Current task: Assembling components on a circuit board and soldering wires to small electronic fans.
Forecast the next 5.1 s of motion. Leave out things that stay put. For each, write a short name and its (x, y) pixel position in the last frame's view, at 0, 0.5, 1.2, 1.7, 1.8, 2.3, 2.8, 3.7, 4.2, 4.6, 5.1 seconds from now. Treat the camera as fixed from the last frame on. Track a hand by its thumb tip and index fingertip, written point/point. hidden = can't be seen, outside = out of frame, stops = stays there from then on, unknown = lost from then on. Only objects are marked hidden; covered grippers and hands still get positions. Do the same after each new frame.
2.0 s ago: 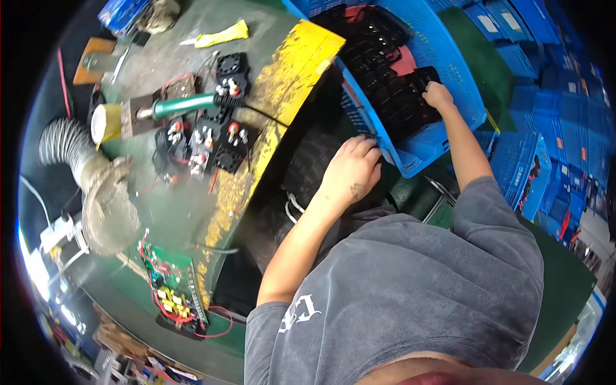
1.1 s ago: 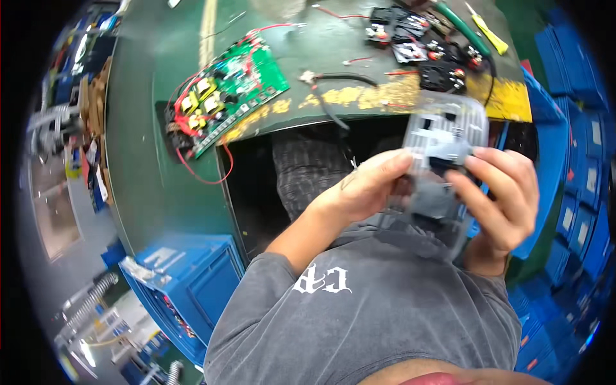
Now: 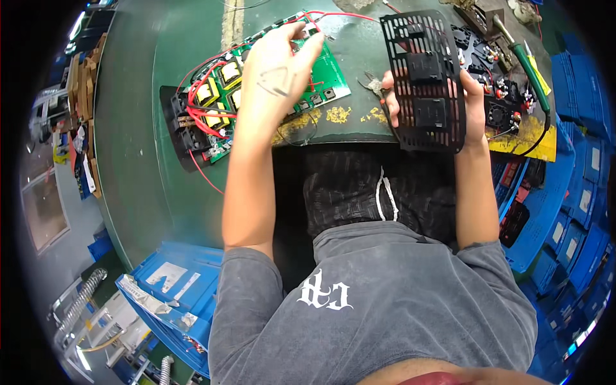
black vented plastic panel with sockets: (424, 82) (395, 55) (327, 27) (339, 28) (337, 28) (337, 31) (341, 28) (345, 32) (340, 29) (332, 30) (327, 30)
short red wire with metal terminals: (301, 47) (294, 43) (284, 52) (281, 61) (283, 61) (275, 59) (276, 64) (294, 75) (292, 63) (292, 74) (295, 84)
left hand: (318, 37)/(301, 28) (321, 67)/(324, 68) (304, 67)/(307, 64) (310, 77)/(308, 65) (311, 78)/(310, 67) (308, 75)/(307, 66) (312, 76)/(313, 70) (329, 82)/(324, 76) (264, 49)/(279, 41) (262, 49)/(278, 36) (267, 55)/(283, 76)
right hand: (465, 65)/(391, 63) (424, 31)/(356, 55) outside/(305, 11) (336, 19)/outside (334, 23)/outside (333, 27)/outside (335, 36)/outside (337, 33)/outside (334, 21)/outside (326, 30)/outside (322, 37)/outside

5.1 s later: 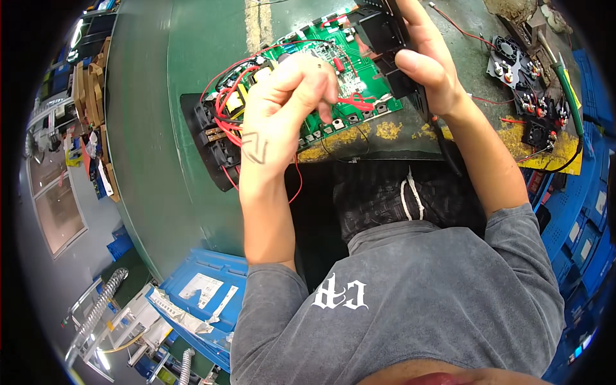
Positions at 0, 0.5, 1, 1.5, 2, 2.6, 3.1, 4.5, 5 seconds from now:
black vented plastic panel with sockets: (395, 46) (372, 51) (367, 51) (355, 53) (356, 55) (382, 43) (436, 18) (364, 21) (373, 31)
short red wire with metal terminals: (350, 102) (353, 113) (355, 114) (353, 112) (354, 113) (353, 93) (365, 75) (335, 64) (340, 67)
short red wire with metal terminals: (349, 14) (349, 14) (349, 14) (349, 14) (349, 14) (358, 13) (365, 13) (302, 12) (296, 12)
left hand: (321, 69)/(338, 94) (347, 87)/(339, 92) (355, 92)/(346, 92) (355, 90)/(343, 89) (353, 88)/(349, 92) (342, 77)/(338, 64) (347, 20)/(353, 2) (320, 30)/(320, 25) (320, 34)/(321, 27)
right hand: (400, 61)/outside (384, 100)/outside (382, 108)/outside (381, 110)/(327, 4) (373, 89)/(332, 17) (383, 74)/outside (425, 91)/outside (355, 12)/outside (362, 5)/(345, 14)

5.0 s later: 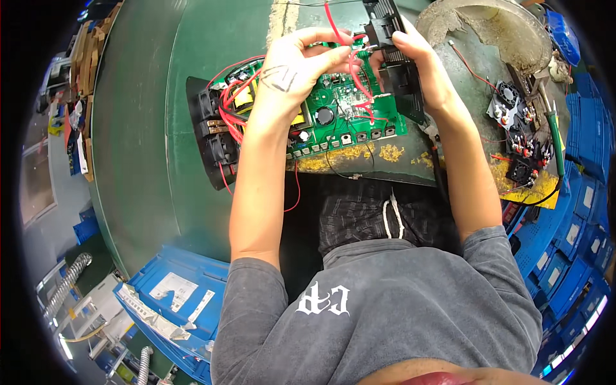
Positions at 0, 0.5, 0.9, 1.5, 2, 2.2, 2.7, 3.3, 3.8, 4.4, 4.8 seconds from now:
black vented plastic panel with sockets: (397, 58) (396, 63) (399, 63) (384, 58) (394, 65) (390, 71) (397, 67) stops
short red wire with metal terminals: (331, 21) (332, 51) (317, 34) (317, 35) (336, 58) (327, 59) (356, 54) (356, 61) (360, 66) (360, 82) (361, 83)
left hand: (349, 49)/(347, 42) (350, 52)/(347, 47) (338, 41)/(336, 39) (341, 34)/(346, 41) (325, 43)/(351, 51) (304, 33)/(354, 52) (357, 46)/(363, 54) (355, 77)/(359, 57) (349, 66)/(352, 53) (362, 69)/(363, 64) (365, 70)/(364, 65)
right hand: (396, 31)/(372, 35) (391, 31)/(371, 26) (394, 27)/(379, 14) (380, 27)/(391, 3) (387, 34)/(391, 14) (384, 34)/(394, 22) (390, 36)/(386, 17) (390, 40)/(391, 20) (388, 36)/(386, 26) (389, 39)/(393, 22) (394, 39)/(390, 18)

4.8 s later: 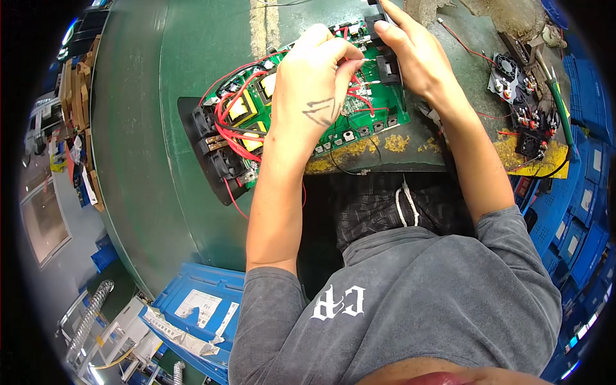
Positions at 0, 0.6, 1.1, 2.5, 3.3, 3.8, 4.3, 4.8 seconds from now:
black vented plastic panel with sockets: (387, 58) (393, 57) (389, 55) (379, 41) (378, 34) (371, 37) (387, 58) (382, 47)
short red wire with metal terminals: (354, 77) (365, 77) (355, 70) (352, 57) stops
left hand: (356, 62)/(355, 57) (364, 63)/(360, 59) (353, 62)/(359, 50) (330, 38)/(331, 34) (333, 41)/(337, 32) (333, 48)/(335, 34) (314, 63)/(319, 47) (390, 151)/(382, 144)
right hand: (381, 26)/(373, 4) (389, 24)/outside (383, 23)/outside (375, 56)/outside (367, 67)/outside (363, 64)/outside (372, 39)/(370, 6) (372, 26)/outside

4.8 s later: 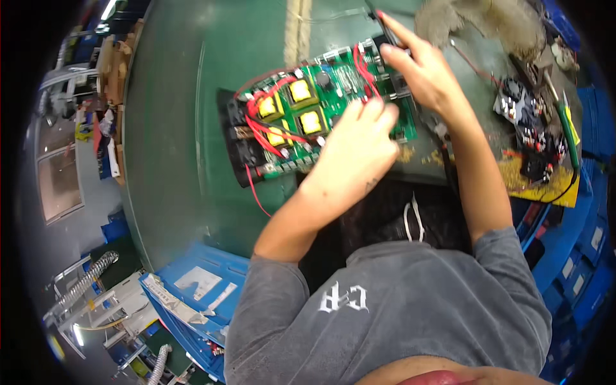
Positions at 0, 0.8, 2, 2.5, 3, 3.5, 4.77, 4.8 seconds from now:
black vented plastic panel with sockets: (395, 69) (389, 68) (397, 73) (405, 54) (417, 71) (420, 80) (402, 64) (401, 64)
left hand: (393, 161)/(387, 155) (344, 148)/(353, 135) (368, 143)/(369, 132) (324, 44)/(337, 37) (360, 43)/(365, 36) (360, 49)/(358, 37) (359, 41)/(355, 40) (358, 41)/(354, 40)
right hand: (386, 51)/(381, 19) (382, 56)/(381, 20) (386, 52)/(381, 19) (407, 59)/(383, 40) (417, 71)/(399, 51) (414, 81)/(410, 52) (413, 90)/(392, 31) (411, 88)/(391, 31)

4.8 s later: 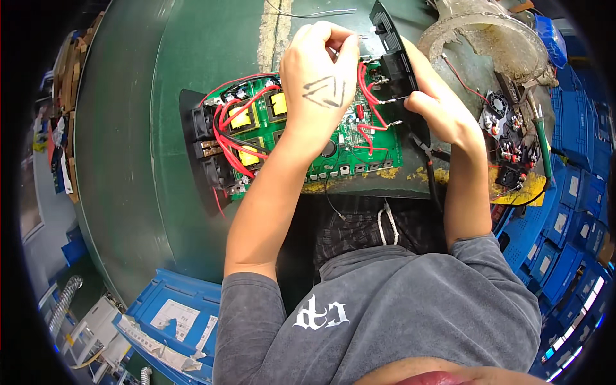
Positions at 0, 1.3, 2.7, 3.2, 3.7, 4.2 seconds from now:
black vented plastic panel with sockets: (398, 72) (399, 89) (397, 89) (390, 89) (390, 93) (389, 98)
left hand: (354, 40)/(347, 38) (359, 48)/(350, 48) (364, 38)/(360, 38) (362, 40)/(361, 43) (367, 39)/(365, 44) (367, 40)/(367, 45)
right hand: (408, 99)/(390, 34) (394, 54)/(391, 32) (395, 55)/(381, 51) (390, 56)/(380, 49) (387, 60)/(382, 34) (390, 66)/(389, 24)

